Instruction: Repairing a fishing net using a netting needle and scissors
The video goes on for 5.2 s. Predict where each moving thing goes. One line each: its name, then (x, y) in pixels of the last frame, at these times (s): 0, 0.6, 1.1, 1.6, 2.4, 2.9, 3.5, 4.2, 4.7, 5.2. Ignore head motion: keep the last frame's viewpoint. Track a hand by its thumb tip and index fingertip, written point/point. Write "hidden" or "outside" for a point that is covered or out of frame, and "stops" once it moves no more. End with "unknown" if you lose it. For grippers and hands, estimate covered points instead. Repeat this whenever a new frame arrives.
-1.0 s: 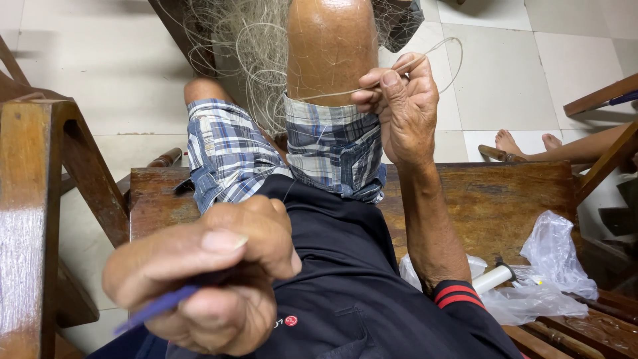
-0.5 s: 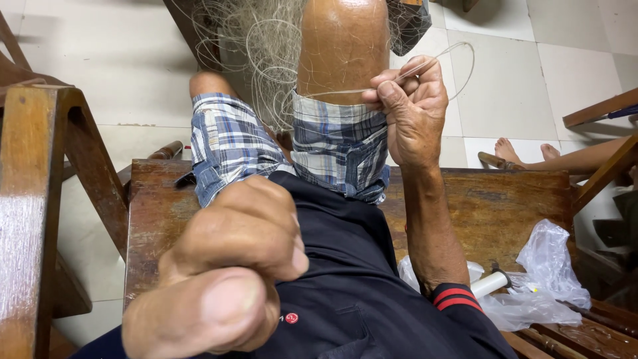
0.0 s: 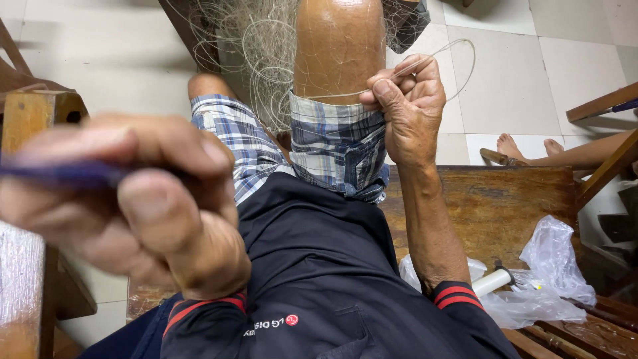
blue netting needle: (75, 174) (54, 132) (186, 240) (191, 242) (174, 38) (298, 49) (322, 41) (340, 54) (370, 55) (360, 57)
translucent fishing net with edge cord: (284, 58) (287, 57) (286, 54) (286, 52) (285, 56) (289, 62) (294, 63) (325, 73) (251, 30) (253, 30)
left hand: (137, 173)/(118, 135) (107, 149)/(99, 119) (205, 253)/(215, 227) (211, 254)/(223, 226) (179, 72)/(176, 36) (279, 42)/(281, 42) (296, 30)/(291, 35) (326, 35)/(320, 37) (341, 50)/(356, 44) (335, 52)/(340, 49)
right hand: (376, 78)/(400, 70) (376, 76)/(400, 69) (379, 59)/(402, 56) (379, 56)/(401, 52) (379, 60)/(401, 57) (378, 62)/(402, 58) (377, 62)/(399, 57) (374, 61)/(397, 58) stops

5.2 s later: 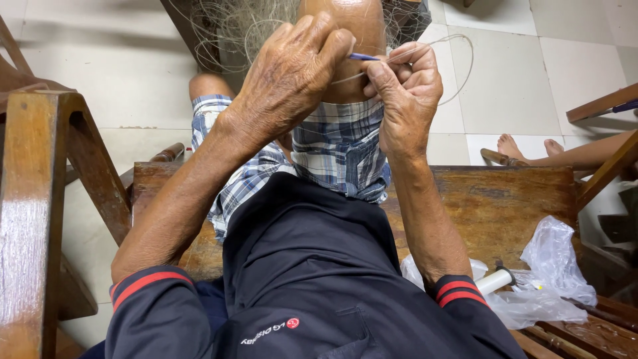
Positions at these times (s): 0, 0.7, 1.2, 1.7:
blue netting needle: (359, 57) (360, 26) (446, 92) (469, 188)
translucent fishing net with edge cord: (251, 30) (236, 27) (275, 52) (276, 58)
left hand: (334, 52)/(339, 49) (364, 31)/(375, 18) (463, 101)/(476, 97) (475, 198)/(490, 203)

